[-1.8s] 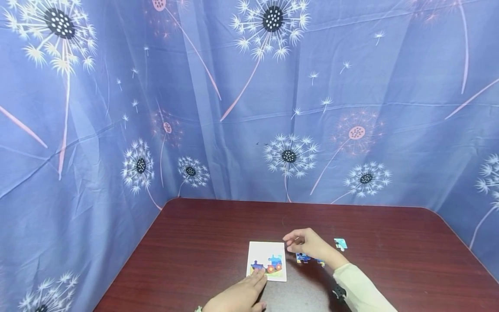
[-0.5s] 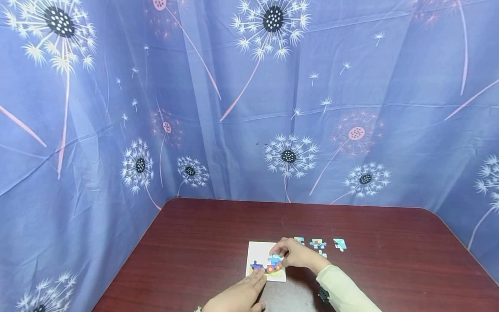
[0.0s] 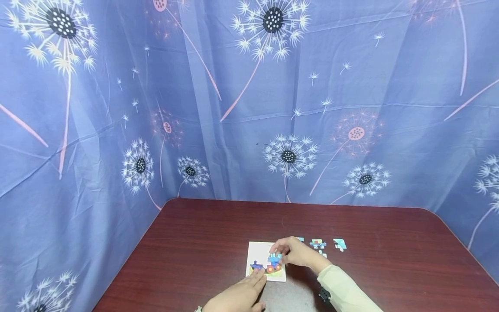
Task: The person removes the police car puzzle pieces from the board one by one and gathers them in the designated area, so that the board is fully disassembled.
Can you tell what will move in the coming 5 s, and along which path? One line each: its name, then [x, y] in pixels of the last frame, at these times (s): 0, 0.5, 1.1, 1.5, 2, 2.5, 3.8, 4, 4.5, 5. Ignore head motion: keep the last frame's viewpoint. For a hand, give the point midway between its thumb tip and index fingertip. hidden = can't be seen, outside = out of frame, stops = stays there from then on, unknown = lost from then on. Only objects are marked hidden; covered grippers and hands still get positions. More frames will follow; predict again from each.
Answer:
light blue puzzle piece: [275, 259] [277, 257] [295, 250] [310, 247] [329, 247] [344, 258] stops
right hand: [278, 257] [280, 253] [299, 246] [313, 244] [332, 244] [348, 255] [346, 257] [343, 254] [318, 244] [285, 244]

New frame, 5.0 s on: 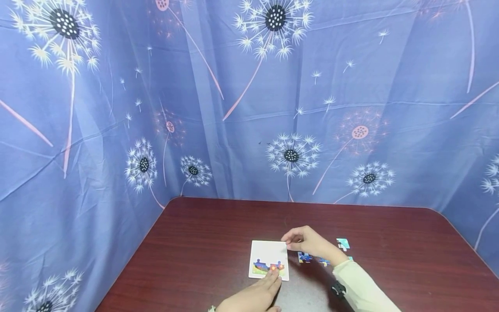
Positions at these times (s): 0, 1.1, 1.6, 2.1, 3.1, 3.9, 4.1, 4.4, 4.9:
dark blue and yellow corner puzzle piece: [260, 267] [259, 268] [259, 267] [259, 267] [283, 254] [305, 266] [306, 270] [306, 273] [307, 275]
right hand: [287, 244] [262, 261] [262, 264] [261, 262] [284, 248] [307, 258] [308, 263] [309, 266] [308, 268]

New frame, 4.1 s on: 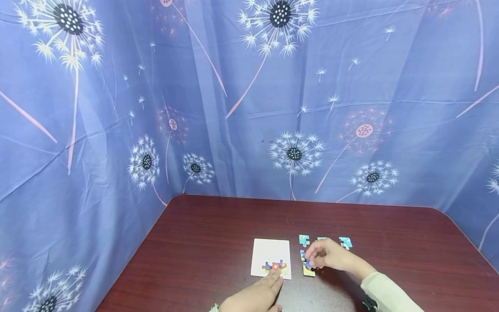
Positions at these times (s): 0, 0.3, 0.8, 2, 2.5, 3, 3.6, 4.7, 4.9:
blue, red and green edge puzzle piece: [271, 267] [271, 267] [271, 267] [271, 267] [270, 267] [270, 266] [271, 266] [293, 254] [304, 256]
right hand: [311, 261] [311, 265] [311, 267] [277, 255] [269, 261] [270, 262] [271, 263] [293, 250] [304, 251]

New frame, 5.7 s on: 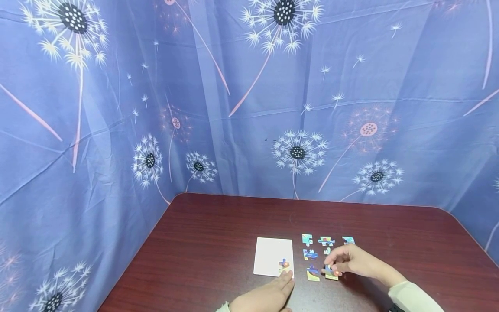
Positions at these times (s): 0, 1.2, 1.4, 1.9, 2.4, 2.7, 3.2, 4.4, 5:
red and yellow corner puzzle piece: [285, 265] [285, 265] [285, 265] [285, 265] [285, 265] [285, 265] [285, 265] [301, 260] hidden
left hand: [295, 296] [291, 289] [285, 280] [268, 254] stops
right hand: [333, 266] [335, 269] [332, 264] [307, 253] [286, 257] [286, 264] [288, 266] [304, 254] unknown

